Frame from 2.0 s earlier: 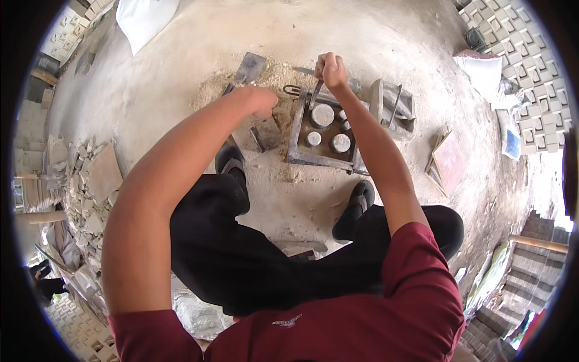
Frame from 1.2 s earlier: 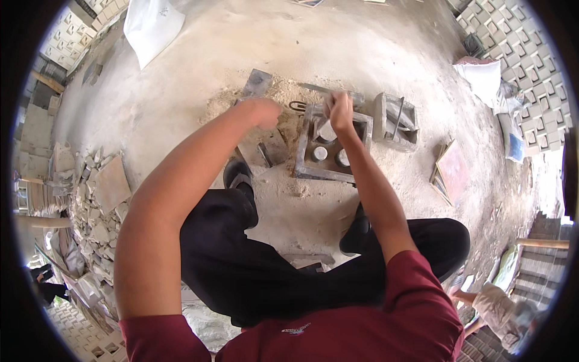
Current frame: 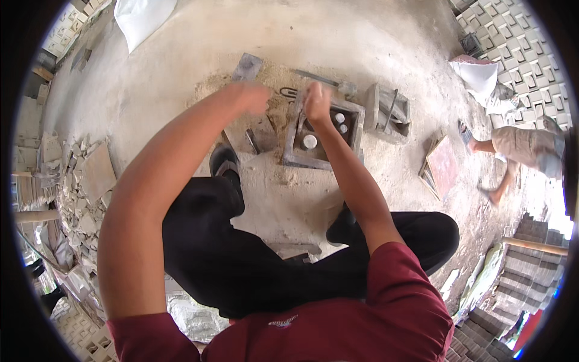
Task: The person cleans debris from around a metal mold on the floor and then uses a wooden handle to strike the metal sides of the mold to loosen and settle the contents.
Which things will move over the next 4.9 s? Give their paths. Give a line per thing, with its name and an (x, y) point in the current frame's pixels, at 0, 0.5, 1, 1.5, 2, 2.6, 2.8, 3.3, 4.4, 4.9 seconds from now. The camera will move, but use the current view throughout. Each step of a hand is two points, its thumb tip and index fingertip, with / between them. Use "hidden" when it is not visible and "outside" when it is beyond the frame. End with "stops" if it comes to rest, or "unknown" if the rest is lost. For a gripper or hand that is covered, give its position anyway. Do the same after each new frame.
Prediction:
T-shaped tamping tool: (305, 118) (307, 131) (301, 143) (305, 140) (311, 115) (315, 108) (309, 120) (308, 131) (309, 135) (313, 120)
left hand: (255, 110)/(256, 106) (271, 118)/(276, 111) (275, 112)/(276, 110) (276, 111)/(277, 109) (264, 113)/(264, 112) (269, 112)/(271, 110) (266, 115)/(268, 113) (272, 114)/(271, 112) (262, 104)/(265, 103) (288, 121)/(288, 123)
right hand: (314, 81)/(309, 98) (316, 101)/(314, 118) (309, 116)/(307, 134) (320, 106)/(311, 123) (327, 80)/(321, 100) (332, 72)/(326, 89) (317, 89)/(317, 108) (320, 103)/(321, 122) (326, 100)/(318, 119) (332, 92)/(327, 111)

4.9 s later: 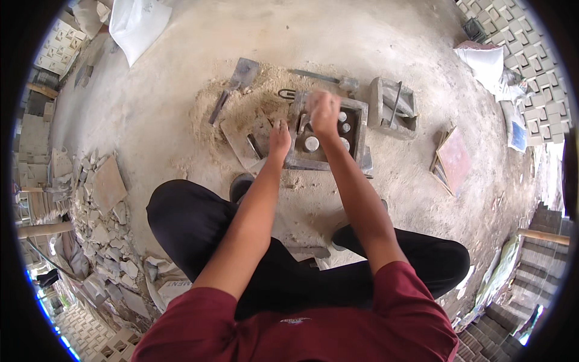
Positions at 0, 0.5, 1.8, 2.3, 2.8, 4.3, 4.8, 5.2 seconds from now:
T-shaped tamping tool: (306, 119) (304, 117) (317, 116) (312, 126) (328, 129) (338, 120) (336, 96) (317, 87)
left hand: (285, 121)/(287, 123) (282, 129)/(283, 135) (281, 129)/(282, 137) (279, 131)/(281, 138) (280, 131)/(281, 137) (291, 126)/(284, 126) (291, 125)/(287, 129) (291, 127)/(287, 132)
right hand: (323, 89)/(319, 109) (313, 98)/(315, 119) (338, 93)/(330, 108) (344, 115)/(331, 135) (359, 113)/(345, 131) (364, 103)/(355, 119) (351, 74)/(350, 93) (322, 63)/(322, 83)

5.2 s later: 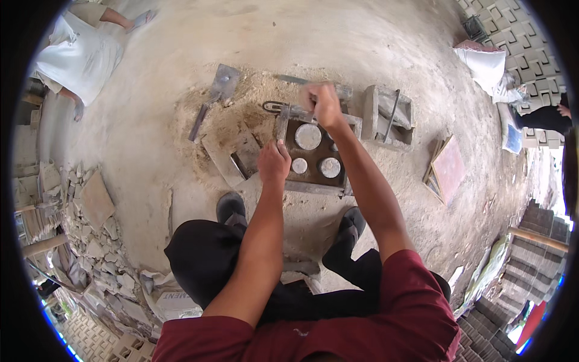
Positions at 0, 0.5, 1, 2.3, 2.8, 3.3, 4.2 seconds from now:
T-shaped tamping tool: (310, 110) (330, 121) (341, 119) (355, 132) (352, 131) (357, 116) (366, 139)
right hand: (316, 82)/(316, 104) (341, 94)/(351, 113) (360, 94)/(360, 114) (375, 103)/(365, 118) (371, 102)/(365, 120) (356, 98)/(362, 115) (383, 118)/(372, 136)

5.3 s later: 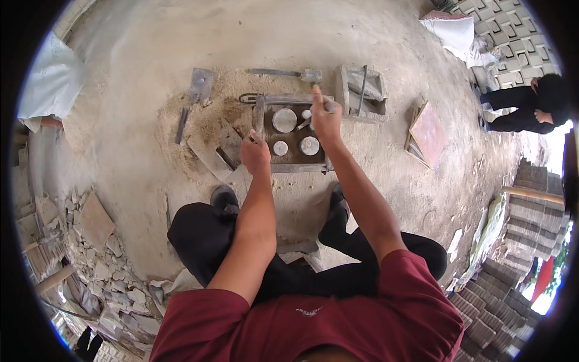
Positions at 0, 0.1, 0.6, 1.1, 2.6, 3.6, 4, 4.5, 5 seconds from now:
T-shaped tamping tool: (308, 122) (306, 125) (299, 119) (302, 155) (319, 139) (307, 122) (305, 122) (298, 149) (294, 160)
right hand: (314, 90)/(314, 111) (313, 97)/(312, 117) (300, 91)/(304, 107) (311, 141)/(313, 159) (337, 115)/(330, 135) (309, 98)/(312, 114) (315, 100)/(315, 119) (303, 132)/(309, 152) (289, 155)/(304, 161)

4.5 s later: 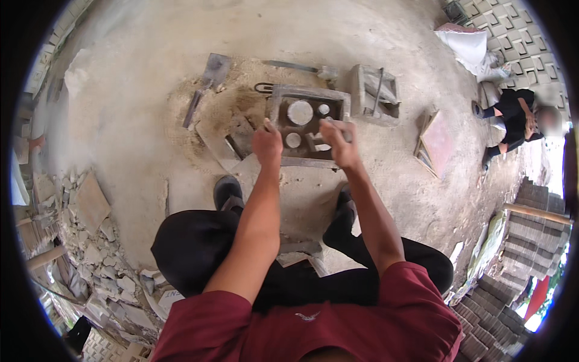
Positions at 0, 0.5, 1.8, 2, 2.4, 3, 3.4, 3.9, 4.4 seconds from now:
T-shaped tamping tool: (318, 138) (313, 149) (388, 120) (384, 147) (363, 132) (358, 148) stops
flat rectangular float with handle: (228, 143) (228, 143) (228, 143) (228, 143) (228, 143) (231, 145) (237, 155) (223, 140) (302, 123)
left hand: (269, 119)/(270, 130) (267, 120)/(268, 128) (282, 101)/(273, 98) (327, 100)/(324, 97) (306, 108)/(307, 101) (202, 138)/(203, 135) (185, 144)/(189, 147) (165, 148)/(170, 144) (231, 99)/(252, 98)
right hand: (326, 120)/(330, 142) (310, 141)/(324, 150) (398, 65)/(394, 90) (375, 89)/(377, 104) (360, 108)/(364, 107) (233, 137)/(239, 136) (231, 152)/(240, 157) (216, 143)/(226, 151) (297, 123)/(310, 131)

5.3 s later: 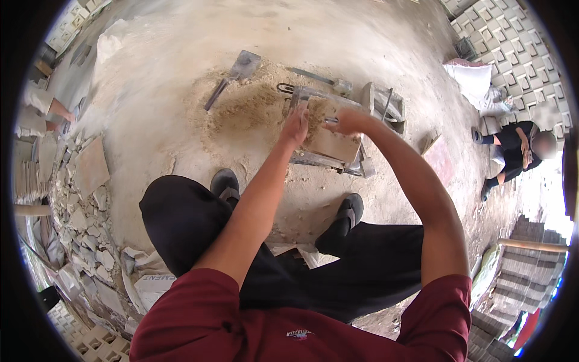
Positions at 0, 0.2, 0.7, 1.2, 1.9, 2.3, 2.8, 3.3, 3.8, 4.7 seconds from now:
flat rectangular float with handle: (332, 132) (334, 120) (349, 124) (274, 108) (245, 131) (246, 133) (311, 173) (309, 178) (315, 177) (339, 174)
left hand: (308, 111)/(307, 101) (305, 104)/(305, 95) (300, 140)/(298, 136) (190, 122)/(204, 114) (199, 140)/(204, 146) (195, 115)/(211, 117) (262, 113)/(276, 120) (296, 133)/(299, 131) (303, 132)/(307, 129) (315, 138)/(304, 146)
right hand: (323, 128)/(343, 131) (322, 116)/(341, 118) (339, 120)/(357, 126) (269, 94)/(280, 115) (237, 119)/(242, 135) (240, 136)/(246, 149) (308, 169)/(308, 191) (309, 163)/(304, 181) (315, 159)/(312, 172) (340, 151)/(338, 164)

